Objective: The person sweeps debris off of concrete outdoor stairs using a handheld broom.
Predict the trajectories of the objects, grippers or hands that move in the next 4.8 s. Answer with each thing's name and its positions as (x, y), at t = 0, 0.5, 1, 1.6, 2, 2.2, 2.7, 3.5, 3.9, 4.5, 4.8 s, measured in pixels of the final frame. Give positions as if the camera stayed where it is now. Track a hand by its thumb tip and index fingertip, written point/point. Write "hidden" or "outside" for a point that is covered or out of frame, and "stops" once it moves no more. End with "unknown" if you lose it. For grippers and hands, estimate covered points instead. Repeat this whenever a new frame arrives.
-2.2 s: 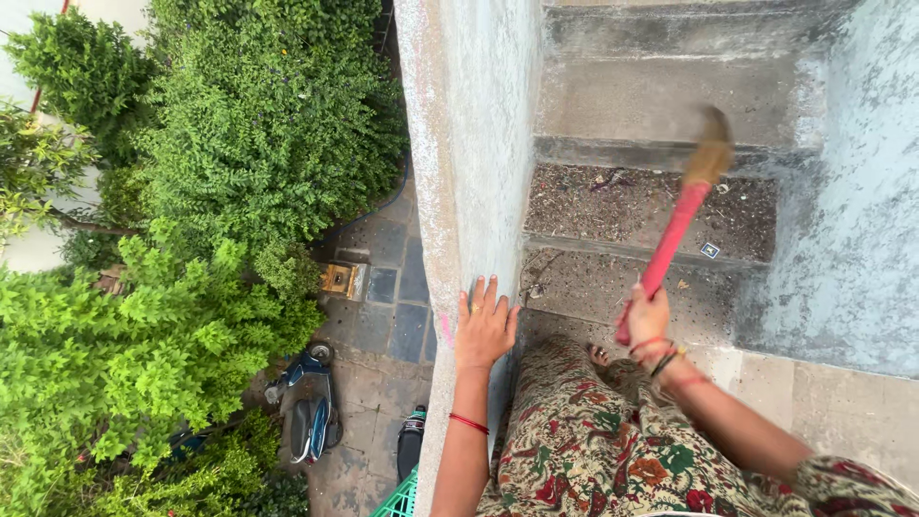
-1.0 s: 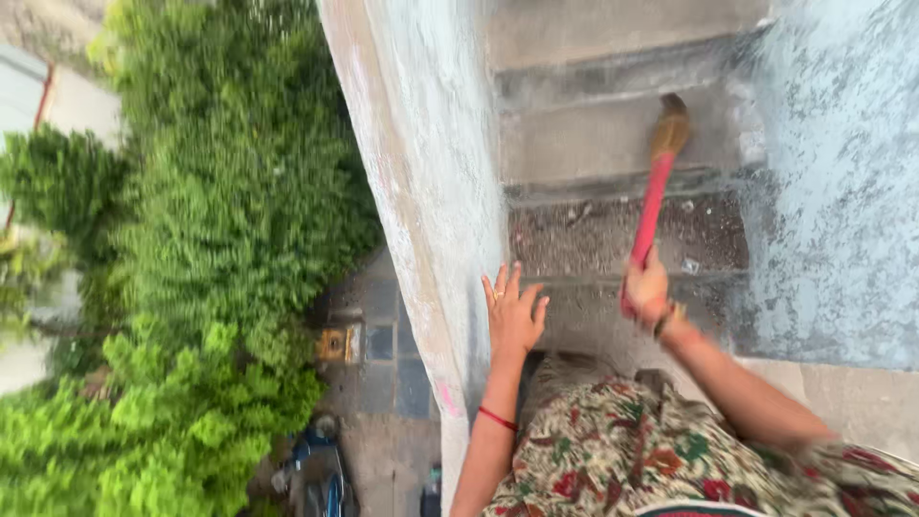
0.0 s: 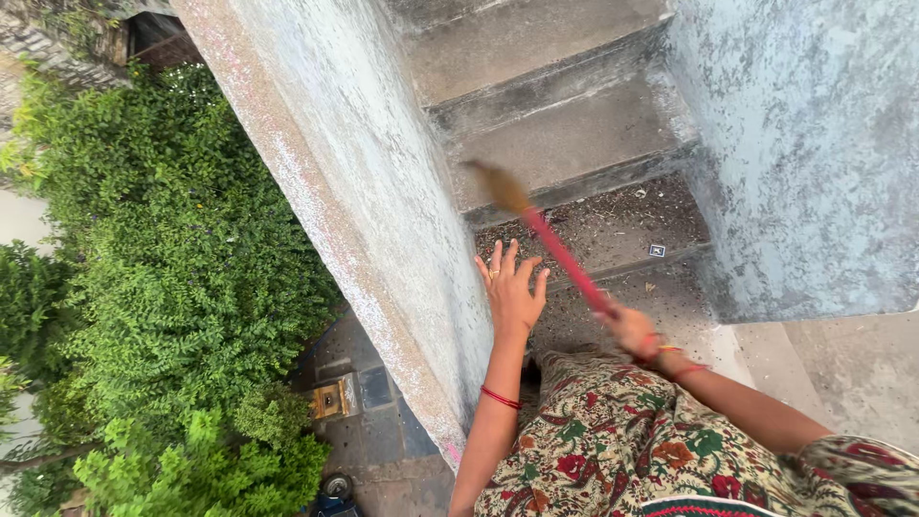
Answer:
grass broom with red handle: (546, 237) (512, 221) (642, 207) (691, 166) (672, 155) (688, 180) (690, 187) (667, 178) (640, 175) (548, 206) (611, 131)
left hand: (545, 271)/(538, 262) (547, 274)/(541, 263) (550, 273)/(544, 266) (582, 274)/(574, 266) (591, 271)/(582, 264) (590, 273)/(581, 266) (599, 269)/(589, 262) (599, 268)/(590, 262) (596, 274)/(586, 270) (598, 279)/(588, 274) (596, 288)/(585, 283)
right hand: (594, 315)/(598, 287) (557, 284)/(562, 259) (627, 275)/(628, 274) (673, 231)/(679, 219) (665, 206)/(667, 201) (692, 223)/(685, 235) (702, 251)/(698, 255) (712, 275)/(718, 244) (720, 257)/(712, 237) (615, 251)/(615, 240) (687, 194)/(686, 169)

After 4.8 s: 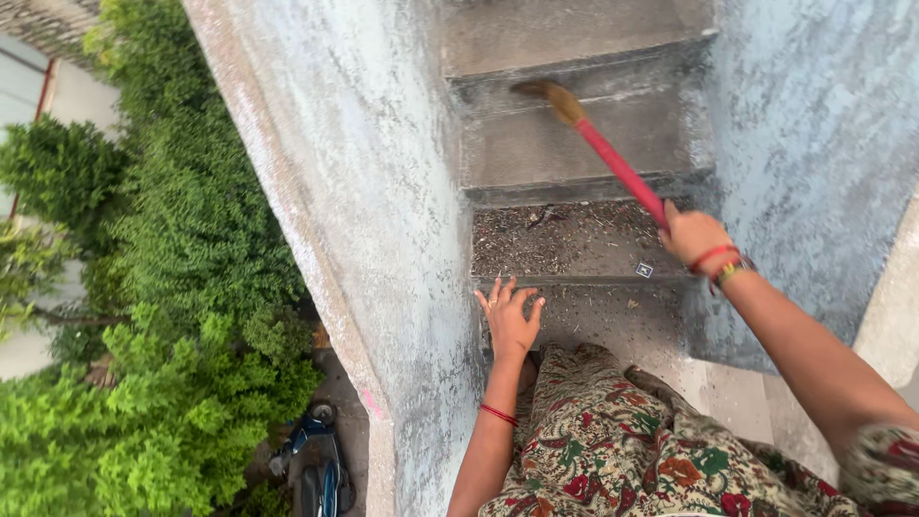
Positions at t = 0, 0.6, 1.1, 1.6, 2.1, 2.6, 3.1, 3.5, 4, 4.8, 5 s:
grass broom with red handle: (603, 149) (565, 146) (590, 191) (602, 240) (645, 239) (618, 328) (586, 340) (589, 346) (516, 351) (475, 329) (476, 326)
left hand: (542, 300)/(535, 293) (528, 317)/(521, 311) (525, 344)/(518, 337) (494, 352)/(489, 342) (460, 383)/(458, 374) (496, 388)/(490, 373) (481, 388)/(468, 373) (424, 382)/(408, 360) (407, 400)/(367, 363) (395, 433)/(361, 396) (392, 436)/(362, 400)
right hand: (661, 231)/(668, 205) (639, 202)/(637, 178) (676, 264)/(669, 235) (660, 312)/(665, 282) (654, 317)/(671, 293) (649, 450)/(669, 442) (651, 484)/(666, 471) (625, 462)/(644, 458) (548, 446)/(562, 450) (484, 404)/(498, 399) (486, 393)/(499, 386)

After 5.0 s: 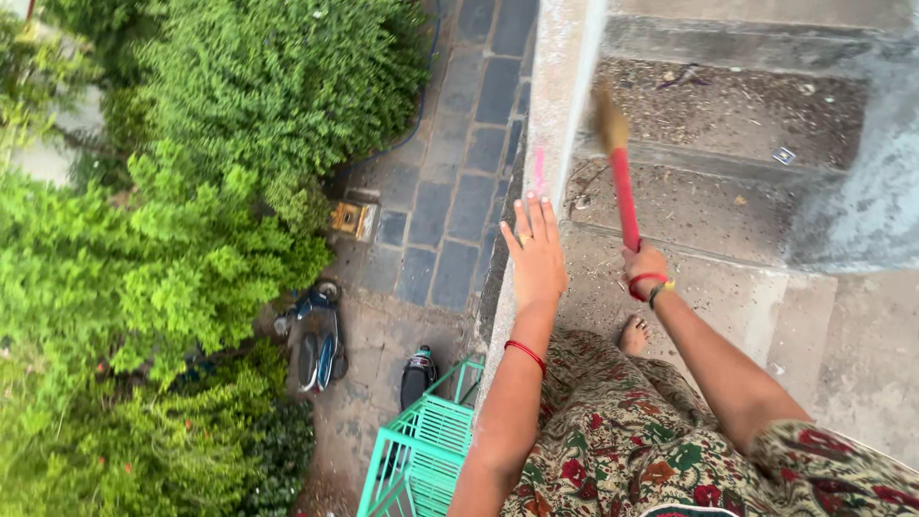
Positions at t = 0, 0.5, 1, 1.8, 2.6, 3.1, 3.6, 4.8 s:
grass broom with red handle: (622, 175) (622, 140) (619, 131) (639, 124) (653, 127) (616, 131) (621, 142) (700, 186)
left hand: (553, 250)/(541, 197) (558, 256)/(546, 200) (558, 256)/(549, 200) (553, 253)/(546, 201) (562, 252)/(542, 202) (562, 254)/(544, 202) (557, 257)/(538, 204) (545, 256)/(520, 203)
right hand: (618, 247)/(629, 246) (615, 219)/(626, 215) (627, 200)/(633, 197) (627, 180)/(627, 186) (625, 186)/(625, 189) (612, 199)/(613, 196) (614, 219)/(618, 218) (668, 266)/(674, 264)

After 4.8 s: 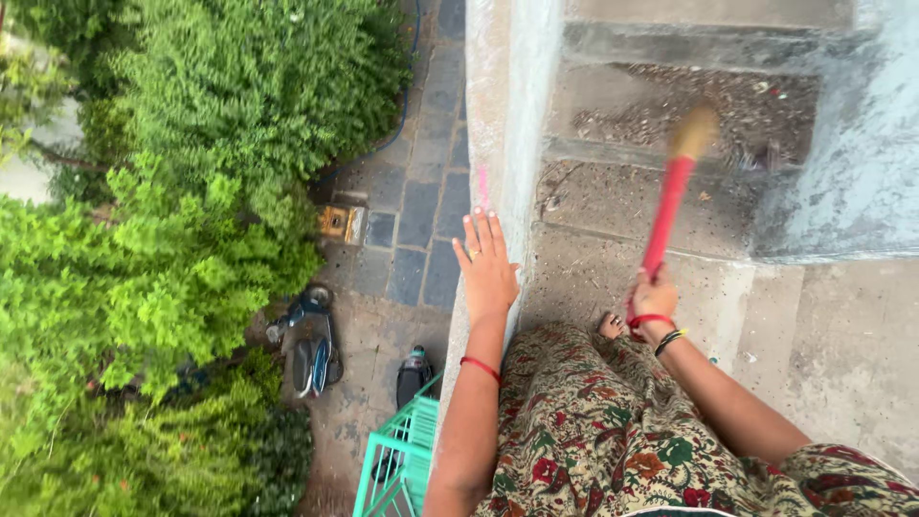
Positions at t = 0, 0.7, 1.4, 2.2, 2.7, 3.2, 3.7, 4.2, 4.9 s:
grass broom with red handle: (673, 187) (794, 178) (824, 208) (796, 206) (824, 224) (807, 227) (825, 195) (788, 161) (806, 153)
left hand: (517, 264)/(489, 213) (522, 260)/(493, 211) (528, 251)/(498, 203) (678, 271)/(680, 210) (679, 269)/(674, 211) (699, 268)/(690, 212) (687, 260)/(673, 208) (698, 265)/(678, 215) (701, 265)/(677, 220)
right hand: (644, 268)/(651, 266) (781, 273)/(803, 256) (782, 287)/(801, 276) (779, 294)/(798, 277) (784, 320)/(811, 304) (797, 347)/(817, 329) (779, 272)/(795, 267) (777, 248)/(795, 229) (786, 240)/(798, 235)

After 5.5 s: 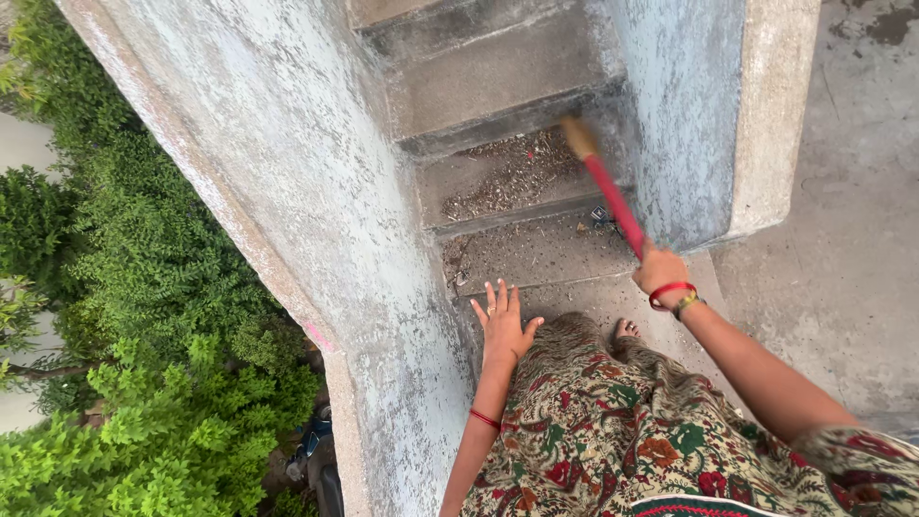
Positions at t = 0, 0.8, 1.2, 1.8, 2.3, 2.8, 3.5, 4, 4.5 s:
grass broom with red handle: (603, 180) (602, 181) (595, 194) (621, 205) (594, 225) (592, 178) (582, 168) (598, 205) (608, 240)
left hand: (541, 319)/(511, 286) (542, 319)/(514, 288) (543, 321)/(516, 290) (547, 320)/(519, 289) (554, 324)/(528, 292) (555, 327)/(527, 297) (560, 332)/(528, 306) stops
right hand: (640, 263)/(646, 236) (652, 267)/(651, 241) (655, 270)/(652, 249) (658, 299)/(666, 270) (641, 304)/(640, 278) (643, 232)/(645, 215) (656, 213)/(642, 189) (689, 240)/(664, 219) (693, 262)/(670, 244)

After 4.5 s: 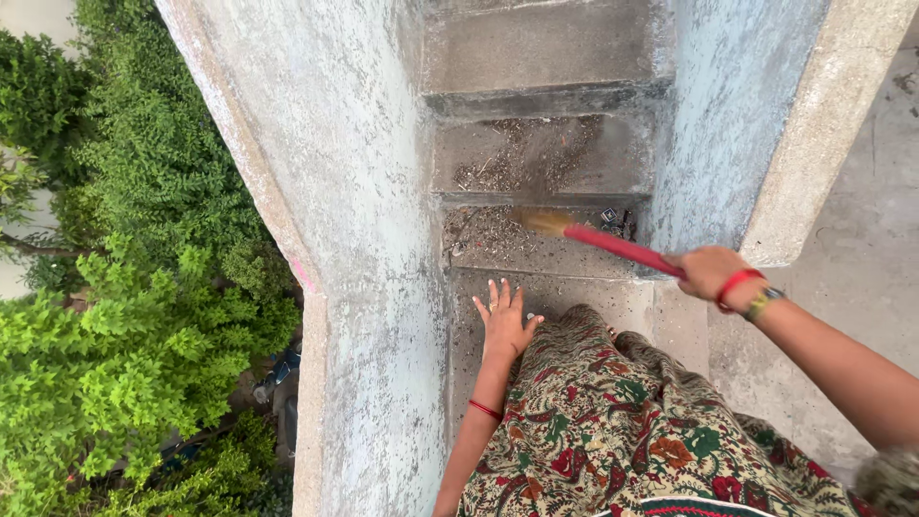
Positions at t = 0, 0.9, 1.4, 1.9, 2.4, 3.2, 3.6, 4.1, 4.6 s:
grass broom with red handle: (605, 241) (648, 170) (644, 157) (648, 154) (642, 174) (630, 201) (611, 232) (611, 245) (614, 251)
left hand: (542, 319)/(518, 288) (530, 314)/(509, 283) (527, 313)/(506, 282) (529, 314)/(508, 283) (531, 314)/(509, 284) (537, 312)/(518, 282) (542, 314)/(523, 283) (555, 313)/(539, 282) (566, 314)/(551, 282)
right hand: (681, 279)/(663, 257) (704, 235)/(697, 214) (700, 212)/(692, 203) (681, 202)/(683, 199) (664, 231)/(672, 232) (672, 287)/(676, 262) (662, 324)/(665, 294) (661, 329)/(661, 298) (655, 349)/(661, 314)

